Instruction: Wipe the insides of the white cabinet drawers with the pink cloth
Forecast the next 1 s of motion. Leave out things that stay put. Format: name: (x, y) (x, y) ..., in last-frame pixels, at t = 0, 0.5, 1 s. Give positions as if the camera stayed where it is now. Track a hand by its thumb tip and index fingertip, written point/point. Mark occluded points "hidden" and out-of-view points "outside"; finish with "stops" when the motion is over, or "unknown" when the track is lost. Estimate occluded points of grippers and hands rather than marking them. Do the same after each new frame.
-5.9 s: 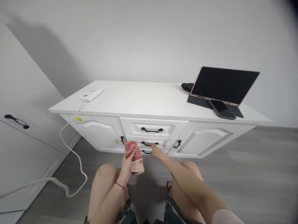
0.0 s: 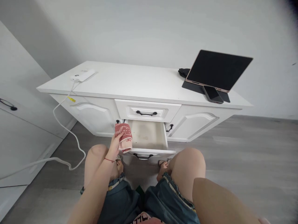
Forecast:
left hand: (125, 132)/(123, 131) (132, 132)/(131, 129) (129, 136)/(129, 130)

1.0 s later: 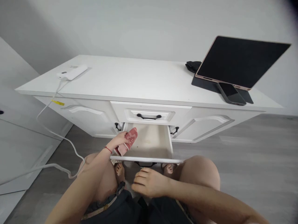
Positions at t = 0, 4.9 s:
pink patterned cloth: (128, 141) (161, 147)
left hand: (129, 143)/(128, 136) (159, 149)/(162, 151)
right hand: (137, 197)/(134, 196) (148, 175)/(144, 165)

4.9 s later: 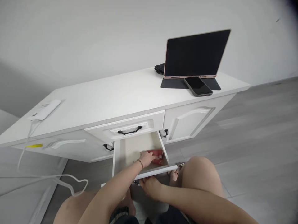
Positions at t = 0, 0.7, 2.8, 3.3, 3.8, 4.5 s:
pink patterned cloth: (156, 156) (133, 165) (161, 176) (143, 183) (118, 192) (161, 179)
left hand: (154, 159)/(158, 159) (131, 169)/(135, 161) (172, 173)/(169, 173) (150, 178)/(149, 177) (128, 188)/(125, 186) (169, 185)/(167, 176)
right hand: (148, 193)/(142, 182) (153, 200)/(145, 193) (169, 165)/(168, 167) stops

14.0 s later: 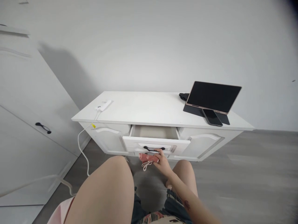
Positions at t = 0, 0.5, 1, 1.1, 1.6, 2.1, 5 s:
pink patterned cloth: (148, 160) (148, 167) (149, 180) (149, 183) (152, 196) (146, 185) hidden
white top drawer with black handle: (155, 140) (155, 143) (155, 148) stops
right hand: (155, 161)/(152, 159) (156, 169)/(153, 167) (159, 183)/(154, 180) (160, 186)/(155, 184) (160, 198)/(149, 191) (164, 166)/(160, 164) (153, 176)/(150, 173)

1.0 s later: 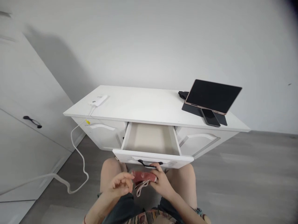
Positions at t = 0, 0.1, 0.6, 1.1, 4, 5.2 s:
pink patterned cloth: (143, 179) (144, 182) (146, 197) (141, 187) hidden (162, 129)
left hand: (133, 188)/(135, 177) (135, 195)/(136, 186) (143, 211)/(149, 185) (138, 180)/(143, 173) unknown
right hand: (153, 182)/(149, 180) (155, 186)/(150, 184) (154, 200)/(143, 192) (160, 167)/(156, 165) (148, 175)/(146, 172) (149, 174)/(146, 172)

